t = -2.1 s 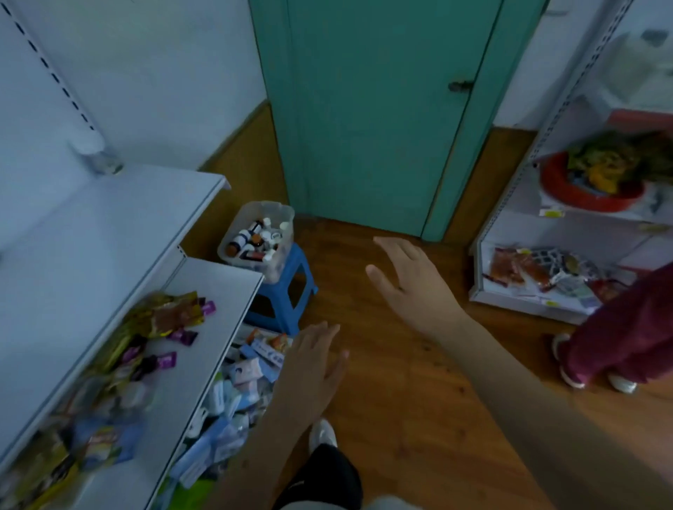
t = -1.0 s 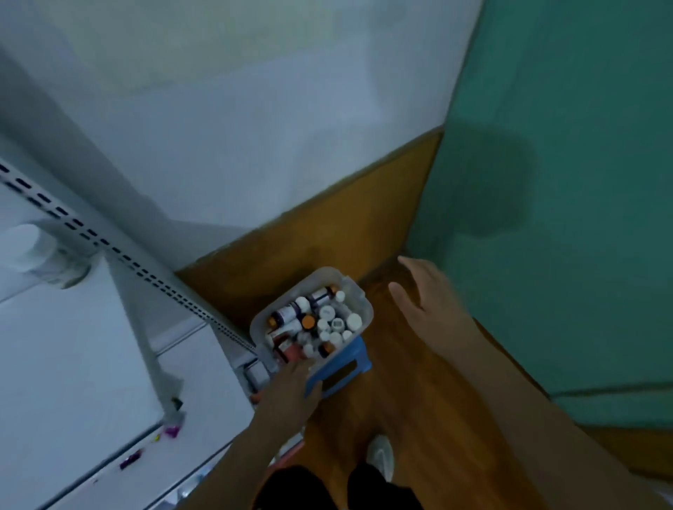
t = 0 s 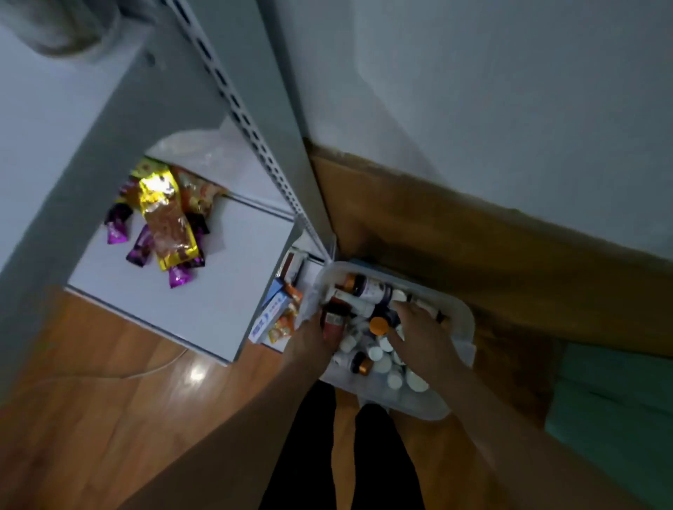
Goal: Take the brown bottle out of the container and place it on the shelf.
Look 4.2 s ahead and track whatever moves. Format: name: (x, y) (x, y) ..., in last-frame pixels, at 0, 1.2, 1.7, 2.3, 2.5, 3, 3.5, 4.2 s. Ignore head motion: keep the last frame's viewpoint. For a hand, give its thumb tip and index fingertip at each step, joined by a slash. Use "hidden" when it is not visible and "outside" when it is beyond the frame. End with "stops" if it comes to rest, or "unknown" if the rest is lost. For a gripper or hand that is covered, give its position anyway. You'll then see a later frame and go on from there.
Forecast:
brown bottle with red label: (333, 326) (338, 331) (332, 326) (320, 334) (249, 389) outside hidden outside
white bottle with red label: (349, 303) (341, 300) (353, 315) (387, 322) (352, 358) outside hidden outside
left hand: (339, 322)/(328, 318) (346, 345)/(323, 323) (347, 340)/(320, 320) (341, 345)/(308, 322) (263, 405)/(236, 375) outside unknown
right hand: (387, 325)/(394, 297) (359, 315)/(352, 300) (357, 332)/(364, 313) (378, 343)/(400, 318) (349, 388)/(368, 352) outside unknown

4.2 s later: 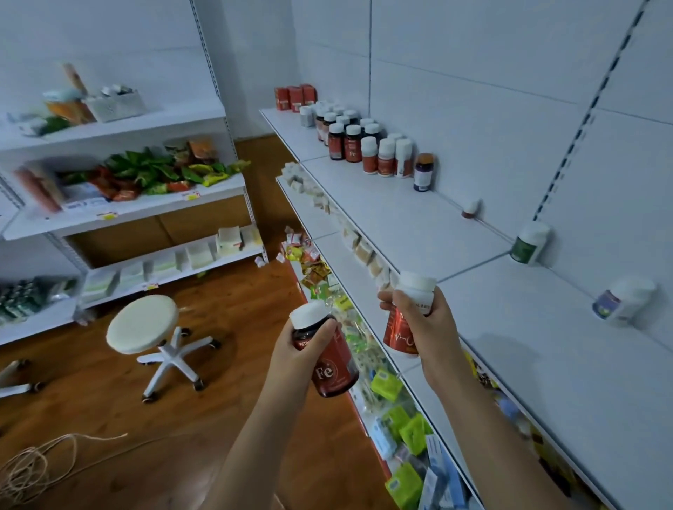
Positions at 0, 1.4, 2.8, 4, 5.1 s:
brown bottle with red label: (325, 352) (314, 155) (335, 144) stops
white bottle with red label: (408, 314) (364, 157) (371, 160) stops
left hand: (333, 324)/(321, 311) (322, 156)/(316, 142) (317, 165)/(320, 165) (302, 451)/(350, 477) unknown
right hand: (390, 292)/(400, 285) (357, 156)/(371, 149) (343, 186)/(360, 188) outside unknown

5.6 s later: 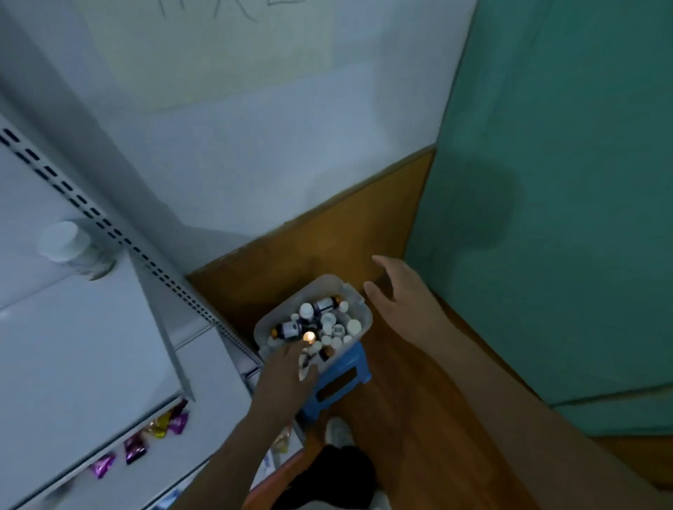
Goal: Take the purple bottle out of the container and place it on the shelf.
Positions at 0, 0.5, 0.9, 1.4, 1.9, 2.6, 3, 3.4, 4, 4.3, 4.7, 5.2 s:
purple bottle with orange cap: (287, 330) (287, 330) (287, 330) (289, 326) (288, 327) outside outside hidden hidden hidden hidden hidden
purple bottle with orange cap: (327, 305) (327, 305) (327, 305) (320, 308) (321, 307) (284, 411) outside hidden hidden hidden hidden hidden
left hand: (316, 362)/(310, 342) (293, 334)/(286, 335) (290, 341)/(285, 346) (283, 322)/(274, 331) (284, 318)/(280, 329) outside outside unknown
right hand: (366, 281)/(374, 254) (328, 263)/(332, 254) (332, 301)/(330, 293) (323, 312)/(314, 298) (322, 308)/(319, 301) (274, 407)/(267, 414) outside outside unknown

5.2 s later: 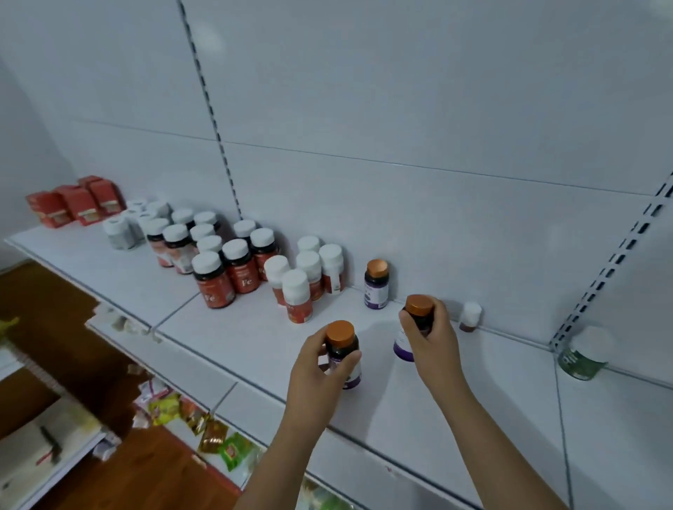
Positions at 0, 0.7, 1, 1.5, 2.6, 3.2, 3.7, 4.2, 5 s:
purple bottle with orange cap: (343, 355) (371, 306) stops
purple bottle with orange cap: (413, 328) (400, 295) stops
left hand: (356, 352)/(340, 325) (369, 325)/(361, 293) (344, 351)/(351, 329) outside unknown
right hand: (401, 313)/(411, 301) (399, 316)/(420, 309) (402, 347)/(425, 346) outside unknown

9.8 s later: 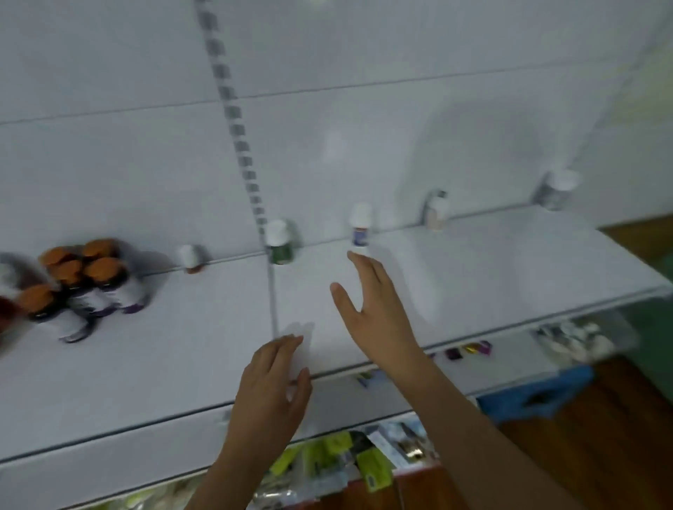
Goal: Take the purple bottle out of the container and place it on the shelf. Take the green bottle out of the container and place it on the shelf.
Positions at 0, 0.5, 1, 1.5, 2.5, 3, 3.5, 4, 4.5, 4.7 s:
white bottle with green label: hidden hidden (531, 341) (531, 341) (531, 341) (531, 341) (562, 318) outside outside outside
white bottle with green label: hidden hidden (551, 315) (551, 315) (551, 315) (551, 317) (583, 296) outside outside outside
left hand: (305, 371)/(302, 339) outside/(658, 422) outside outside/(667, 317) (557, 342)/(527, 328) (542, 354)/(525, 337) (581, 315)/(557, 318) outside outside outside
right hand: (335, 282)/(350, 250) outside outside outside (562, 318)/(556, 309) (548, 320)/(548, 316) (581, 300)/(578, 296) outside outside outside

